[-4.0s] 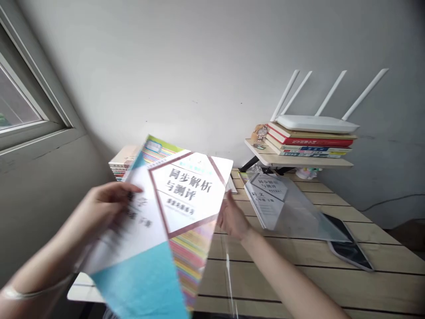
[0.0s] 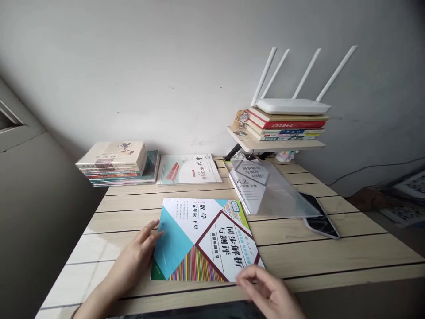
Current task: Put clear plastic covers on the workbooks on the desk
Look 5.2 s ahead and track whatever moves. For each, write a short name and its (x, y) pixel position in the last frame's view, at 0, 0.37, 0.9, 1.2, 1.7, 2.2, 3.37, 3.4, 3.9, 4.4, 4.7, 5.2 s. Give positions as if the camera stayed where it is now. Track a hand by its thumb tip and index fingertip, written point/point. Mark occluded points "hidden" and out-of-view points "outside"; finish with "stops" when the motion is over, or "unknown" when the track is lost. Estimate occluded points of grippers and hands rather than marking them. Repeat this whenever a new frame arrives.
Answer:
colorful math workbook: (205, 241) (205, 243) (204, 244) (203, 248) (203, 245) (201, 239) (203, 239) (203, 238) (202, 233) (202, 234) (202, 232) (202, 237)
left hand: (150, 246)/(163, 234) (146, 279)/(171, 253) (147, 254)/(157, 253) (151, 239)/(153, 245) (152, 221)/(153, 221) (155, 205)/(153, 209) (159, 189)/(162, 181) (159, 189)/(161, 181) (157, 191)/(155, 178) (159, 190)/(146, 177) (159, 189)/(157, 193) (155, 186)/(156, 192)
right hand: (240, 280)/(239, 287) (250, 282)/(239, 253) (256, 266)/(246, 263) (248, 225)/(247, 229) (242, 208)/(244, 200) (226, 197)/(231, 204) (226, 193)/(232, 199) (226, 193)/(232, 199) (223, 183)/(229, 189) (228, 185)/(232, 194) (229, 183)/(232, 190) (223, 192)/(231, 199)

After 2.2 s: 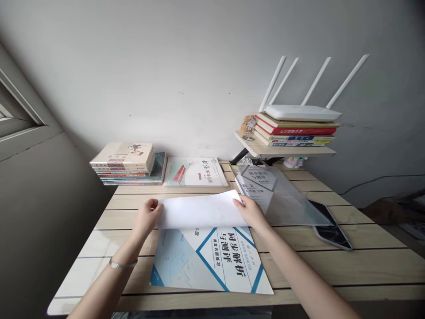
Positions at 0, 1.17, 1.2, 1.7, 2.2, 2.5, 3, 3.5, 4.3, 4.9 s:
clear plastic book cover: hidden (200, 180) (200, 180) (200, 173) (200, 176) (199, 175) (196, 180) (197, 181) (198, 183) (199, 171)
left hand: (163, 205)/(161, 208) (168, 189)/(170, 182) (167, 189)/(169, 182) (165, 191)/(163, 179) (167, 190)/(155, 177) (167, 189)/(164, 193) (164, 186)/(164, 193) (164, 186)/(164, 191) (165, 189)/(167, 190) (171, 189)/(165, 184)
right hand: (233, 200)/(237, 207) (233, 196)/(238, 203) (232, 196)/(238, 203) (230, 186)/(236, 193) (235, 189)/(239, 197) (237, 187)/(239, 194) (230, 195)/(238, 202) (227, 197)/(232, 204) (232, 191)/(237, 199) (236, 186)/(239, 190)

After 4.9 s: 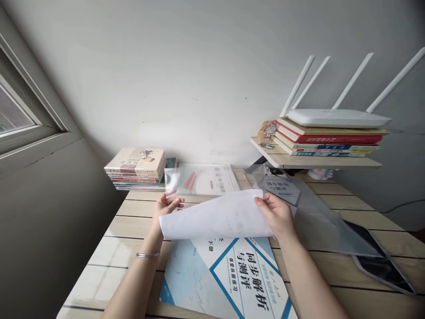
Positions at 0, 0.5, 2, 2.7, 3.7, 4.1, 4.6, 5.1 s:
colorful math workbook: (222, 253) (222, 257) (220, 259) (220, 258) (220, 260) (221, 261) (222, 266) (223, 264)
clear plastic book cover: (211, 180) (212, 200) (211, 190) (210, 187) (210, 194) (210, 195) stops
left hand: (181, 198)/(175, 192) (179, 198)/(177, 193) (178, 206)/(172, 182) (179, 200)/(172, 183) (180, 198)/(172, 189) (182, 200)/(174, 187) (183, 201)/(177, 192) (178, 200)/(176, 192)
right hand: (253, 198)/(256, 203) (248, 209)/(252, 216) (247, 210)/(247, 199) (247, 206)/(250, 201) outside/(201, 291) outside/(207, 291) (228, 239)/(232, 252) (219, 209)/(219, 216)

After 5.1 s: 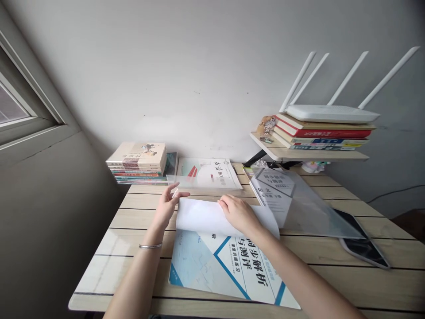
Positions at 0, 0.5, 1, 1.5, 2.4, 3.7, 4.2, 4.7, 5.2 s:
clear plastic book cover: (212, 189) (216, 186) (216, 184) (214, 184) (214, 184) (217, 184) (216, 178) (220, 201) (221, 210)
left hand: (183, 191)/(179, 185) (193, 199)/(186, 186) (192, 197)/(186, 185) (191, 196)/(184, 182) (190, 196)/(182, 181) (192, 199)/(183, 187) (187, 195)/(178, 186) (184, 220)/(180, 206) (184, 232)/(178, 214)
right hand: (222, 200)/(221, 207) (219, 197)/(220, 203) (223, 202)/(220, 195) (221, 204)/(215, 193) (224, 197)/(227, 182) (255, 199)/(256, 199) (264, 205)/(256, 194) (260, 216)/(257, 214) (268, 236)/(260, 218)

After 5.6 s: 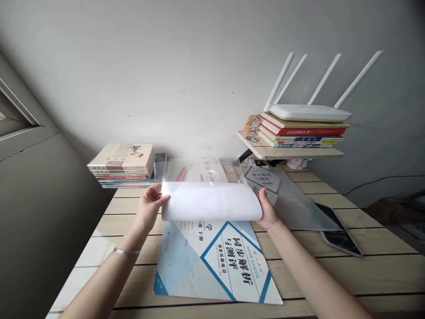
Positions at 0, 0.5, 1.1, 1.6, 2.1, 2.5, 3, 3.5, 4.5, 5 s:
colorful math workbook: (212, 241) (204, 233) (204, 244) (199, 236) (212, 245) (213, 252) (210, 253) (205, 244) (208, 239) (208, 236)
clear plastic book cover: (206, 172) (198, 168) (202, 184) (201, 184) (205, 193) (203, 190) (202, 185) (199, 181) (198, 178) (198, 177)
left hand: (170, 196)/(163, 188) (168, 183)/(158, 175) (169, 232)/(169, 224) (164, 207)/(163, 204) (174, 216)/(175, 212) (167, 234)/(171, 233) (165, 228)/(167, 230) (168, 214)/(158, 228) (218, 204)/(212, 196) (216, 193)/(210, 195)
right hand: (260, 187)/(238, 189) (234, 192)/(230, 191) (228, 200)/(231, 201) (238, 206)/(238, 205) (242, 194)/(238, 193) (253, 239)/(240, 230) (250, 238)/(240, 229) (234, 207)/(238, 216) (229, 191)/(232, 200) (230, 189)/(232, 197)

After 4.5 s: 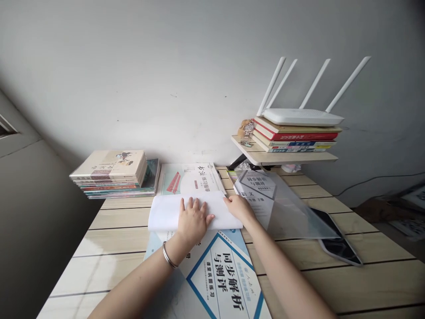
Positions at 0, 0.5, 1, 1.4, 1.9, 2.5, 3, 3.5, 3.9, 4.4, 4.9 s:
clear plastic book cover: (191, 186) (192, 185) (192, 182) (192, 182) (195, 180) (196, 175) stops
left hand: (212, 214)/(206, 204) (211, 202)/(205, 204) (210, 204)/(206, 200) (210, 211)/(207, 203) (209, 213)/(207, 202) (162, 199)/(155, 192) (157, 194)/(153, 199) (153, 193)/(153, 197) (153, 193)/(152, 197) (152, 194)/(151, 199) (151, 192)/(154, 198)
right hand: (224, 198)/(227, 208) (225, 197)/(228, 204) (223, 187)/(224, 190) (224, 182)/(226, 187) (228, 184)/(229, 185) (231, 190)/(233, 187) (232, 190)/(234, 187) (230, 191)/(233, 193) (231, 192)/(234, 193) (231, 192)/(234, 192) (227, 191)/(234, 185)

